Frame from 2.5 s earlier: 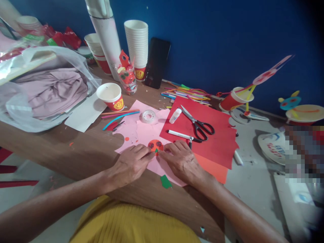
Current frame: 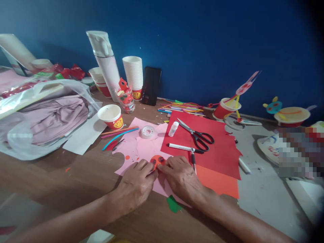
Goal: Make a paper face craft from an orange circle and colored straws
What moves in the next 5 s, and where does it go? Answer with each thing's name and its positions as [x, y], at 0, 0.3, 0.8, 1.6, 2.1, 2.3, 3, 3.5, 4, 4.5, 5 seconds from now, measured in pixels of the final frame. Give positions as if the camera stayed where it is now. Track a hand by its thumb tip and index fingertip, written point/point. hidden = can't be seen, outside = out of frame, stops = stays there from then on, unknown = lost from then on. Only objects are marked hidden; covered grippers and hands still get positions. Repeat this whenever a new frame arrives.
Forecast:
orange paper circle face: [157, 162] [157, 163] [157, 163] [158, 168] [156, 165] [156, 167] [149, 144] [138, 140] [144, 146] [147, 148] [151, 145]
left hand: [151, 178]/[156, 175] [151, 178]/[157, 174] [149, 178]/[154, 180] [148, 146]/[154, 139] [149, 142]/[153, 139] [149, 142]/[153, 139] [132, 129]/[145, 133] [131, 131]/[142, 131] [142, 152]/[149, 138] [146, 155]/[153, 141] [148, 153]/[154, 152]
right hand: [167, 171]/[159, 170] [171, 172]/[162, 170] [168, 175]/[162, 174] [160, 175]/[158, 158] [157, 176]/[153, 158] [157, 177]/[154, 157] [146, 155]/[149, 130] [155, 166]/[149, 153] [156, 148]/[156, 154] [154, 151]/[158, 160] [157, 148]/[160, 158]

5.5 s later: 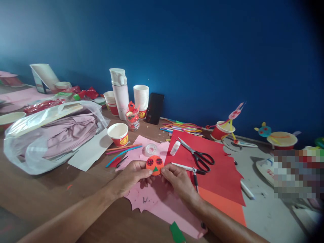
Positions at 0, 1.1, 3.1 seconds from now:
orange paper circle face: [154, 165] [160, 162] [157, 166]
left hand: [154, 171]/[156, 174] [150, 162]/[149, 171] unknown

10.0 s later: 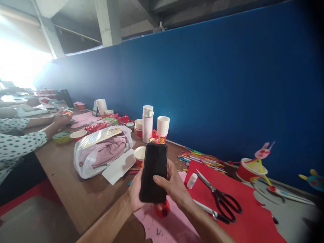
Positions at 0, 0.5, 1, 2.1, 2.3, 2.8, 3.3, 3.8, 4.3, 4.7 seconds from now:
black smartphone: [154, 173] [155, 174] [156, 177] [156, 172] [154, 171] [149, 167] [150, 167] [152, 169] stops
left hand: [150, 166]/[164, 170] [150, 165]/[163, 166] [149, 163]/[166, 168] [151, 166]/[165, 171] [150, 165]/[161, 167] [145, 159]/[153, 162] [145, 160]/[157, 160] [148, 162]/[158, 162] stops
right hand: [155, 177]/[160, 158] [154, 179]/[160, 159] [155, 176]/[162, 159] [158, 173]/[163, 157] [159, 171]/[165, 156] [151, 192]/[158, 158] [151, 190]/[159, 158] [159, 172]/[163, 160] [154, 182]/[163, 158] [154, 182]/[162, 159]

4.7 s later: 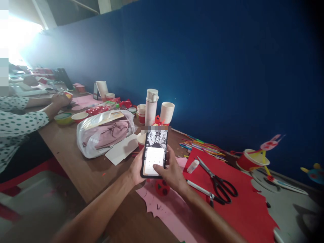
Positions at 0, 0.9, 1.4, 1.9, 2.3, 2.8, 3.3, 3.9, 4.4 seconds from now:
right hand: [156, 165]/[165, 144] [156, 166]/[161, 148] [155, 166]/[160, 148] [157, 163]/[162, 145] [167, 151]/[168, 145] [165, 153]/[166, 146] [164, 156]/[165, 146] [164, 156]/[165, 146] [161, 158]/[163, 147]

